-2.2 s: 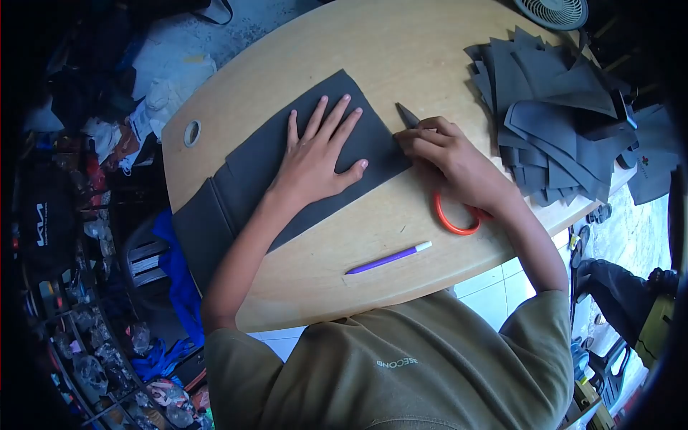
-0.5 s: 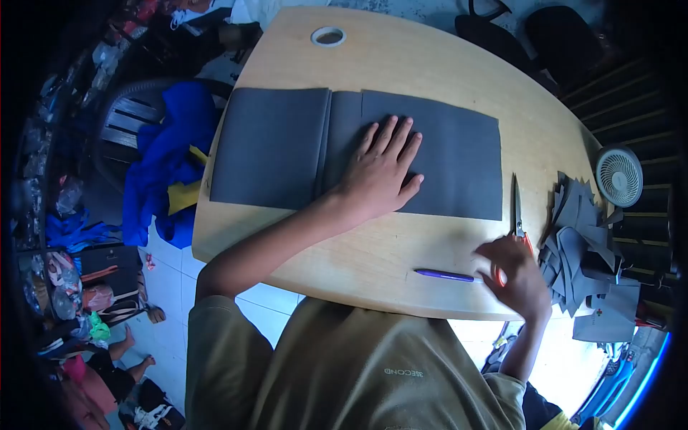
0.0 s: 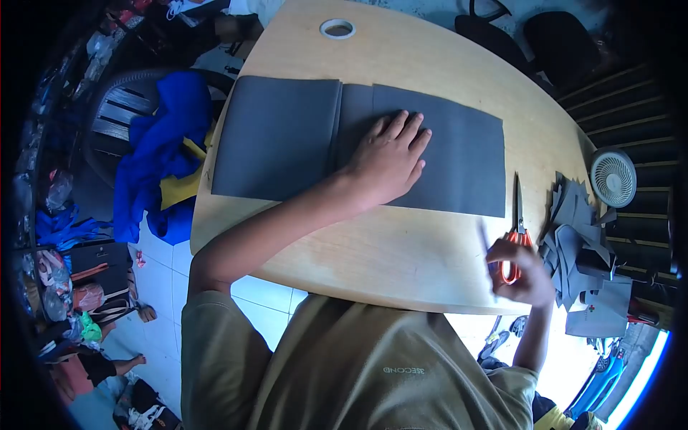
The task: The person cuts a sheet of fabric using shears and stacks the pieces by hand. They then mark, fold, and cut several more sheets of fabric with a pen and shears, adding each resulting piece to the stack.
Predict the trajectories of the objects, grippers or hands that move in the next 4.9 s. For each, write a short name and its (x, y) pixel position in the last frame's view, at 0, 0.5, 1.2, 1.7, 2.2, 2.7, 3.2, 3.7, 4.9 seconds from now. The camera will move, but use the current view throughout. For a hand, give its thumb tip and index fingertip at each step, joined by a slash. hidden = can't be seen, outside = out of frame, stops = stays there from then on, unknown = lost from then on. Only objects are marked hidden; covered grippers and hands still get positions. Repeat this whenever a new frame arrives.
purple pen with white cap: (487, 249) (431, 34) (403, 57) (400, 58) (401, 58) (427, 50) (483, 187) (419, 208) (413, 212)
right hand: (490, 280)/(485, 260) (418, 35)/(404, 33) (390, 45)/(386, 64) (386, 48)/(383, 66) (388, 48)/(385, 68) (424, 36)/(411, 50) (491, 169)/(464, 183) (387, 205)/(392, 197) (384, 212)/(388, 203)

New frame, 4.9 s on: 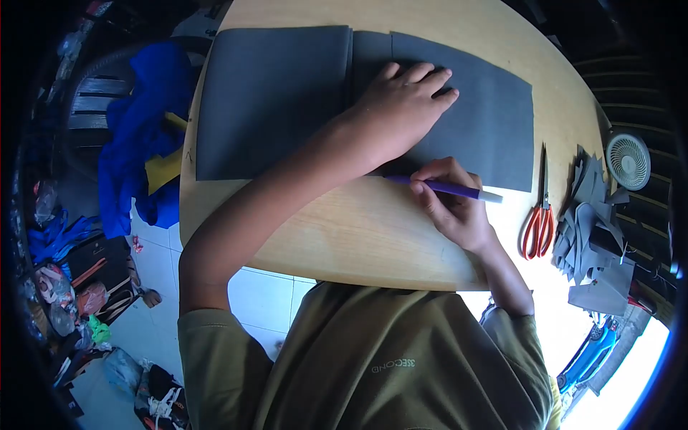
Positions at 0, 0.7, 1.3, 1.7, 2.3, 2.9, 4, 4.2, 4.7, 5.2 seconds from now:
purple pen with white cap: (444, 187) (442, 187) (443, 190) (550, 197) (517, 148) (538, 136) (563, 126) (588, 125) (584, 163) (590, 175)
small dark gray rectangular fabric piece: (467, 114) (467, 114) (467, 114) (467, 114) (479, 111) (503, 108) (517, 95) (518, 102) stops
right hand: (413, 189)/(417, 178) (412, 186)/(416, 176) (414, 186)/(418, 177) (506, 155)/(486, 164) (477, 144)/(483, 117) (504, 132)/(507, 105) (540, 117)/(541, 100) (565, 117)/(567, 105) (577, 166)/(580, 155) (579, 176)/(586, 166)

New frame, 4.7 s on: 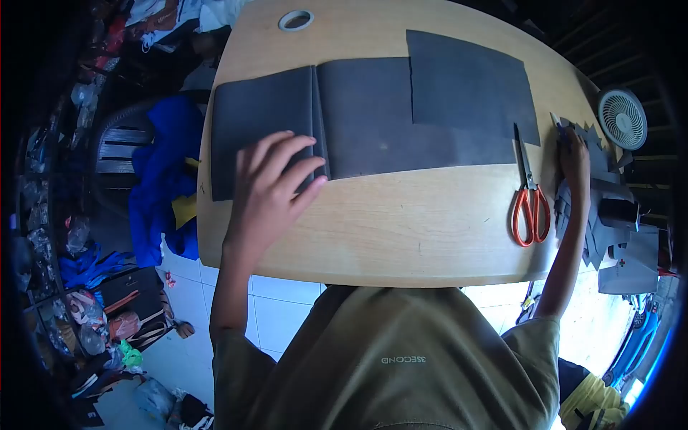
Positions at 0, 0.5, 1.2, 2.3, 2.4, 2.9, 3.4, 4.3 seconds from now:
purple pen with white cap: (559, 129) (551, 133) (502, 173) stops
orange-handled shears: (529, 185) (529, 185) (530, 187) (522, 234) (475, 246) (414, 260) (392, 255) (401, 259)
long folded dark gray fabric sheet: (328, 119) (328, 119) (328, 119) (326, 119) (327, 119) (327, 118) (327, 119) (337, 133)
left hand: (314, 179)/(314, 162) (344, 183)/(340, 172) (324, 194)/(348, 186) (341, 179)/(340, 173) (342, 177)/(342, 175) (344, 172)/(340, 173) (341, 177)/(341, 175) (353, 211)/(357, 205)
right hand: (565, 139)/(565, 127) (561, 146)/(566, 133) (525, 217)/(540, 197) (549, 292)/(508, 227) (478, 315)/(472, 241) (428, 292)/(411, 267) (385, 282)/(397, 254) (395, 281)/(408, 259)

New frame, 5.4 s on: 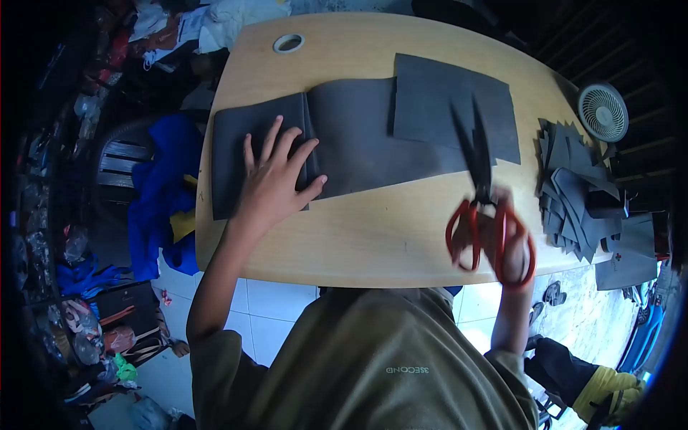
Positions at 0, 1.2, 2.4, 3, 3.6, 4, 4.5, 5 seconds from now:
orange-handled shears: (484, 198) (425, 50) (393, 51) (380, 59) (380, 69) (471, 93) (532, 130) (529, 131)
small dark gray rectangular fabric piece: (453, 106) (449, 110) (430, 120) (418, 128) (408, 131) (409, 129) (418, 132) (418, 132)
left hand: (317, 179)/(310, 139) (329, 171)/(329, 133) (333, 139)/(345, 114) (328, 137)/(331, 112) (342, 155)/(345, 130) (344, 161)/(347, 136) (350, 162)/(347, 134) (351, 165)/(358, 137)
right hand: (518, 218)/(476, 194) (426, 60)/(427, 43) (404, 73)/(385, 49) (390, 82)/(373, 57) (385, 84)/(378, 61) (467, 111)/(475, 86) (529, 137)/(538, 129) (529, 138)/(535, 129)

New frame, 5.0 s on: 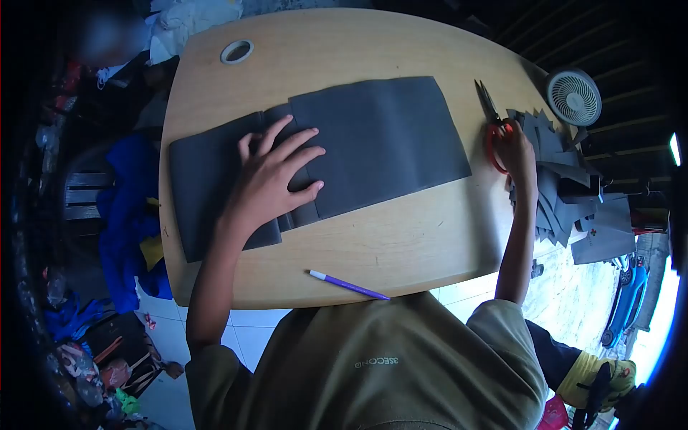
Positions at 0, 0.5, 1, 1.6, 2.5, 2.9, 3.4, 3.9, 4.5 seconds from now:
small dark gray rectangular fabric piece: (383, 142) (385, 143) (383, 143) (391, 148) (394, 152) (392, 152) (394, 153) (397, 145) (396, 154)
left hand: (312, 185)/(316, 154) (330, 174)/(337, 127) (399, 170)/(410, 124) (401, 175)/(416, 129) unknown
right hand: (497, 132)/(504, 122) (471, 148)/(465, 135) (473, 157)/(469, 141) (474, 159)/(469, 144) (475, 152)/(470, 146) (473, 151)/(471, 146) (475, 152)/(471, 146) (482, 163)/(470, 144) (478, 157)/(468, 135)

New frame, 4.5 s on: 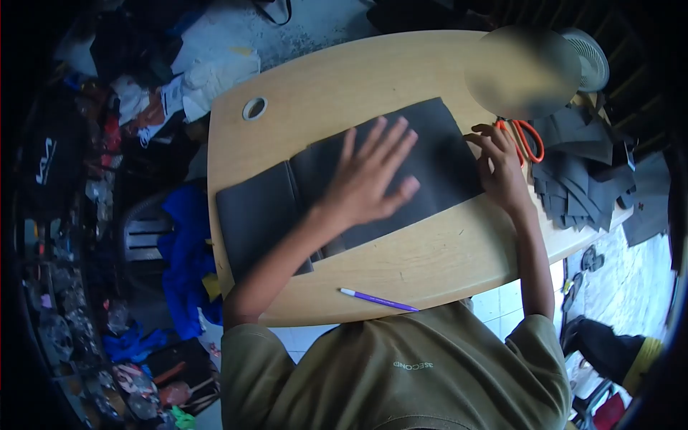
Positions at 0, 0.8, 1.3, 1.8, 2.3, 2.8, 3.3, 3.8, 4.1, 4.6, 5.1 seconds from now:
orange-handled shears: (510, 123) (510, 123) (510, 123) (510, 123) (510, 123) (510, 123) (504, 119) (520, 110) (488, 211) (382, 296) (377, 291)

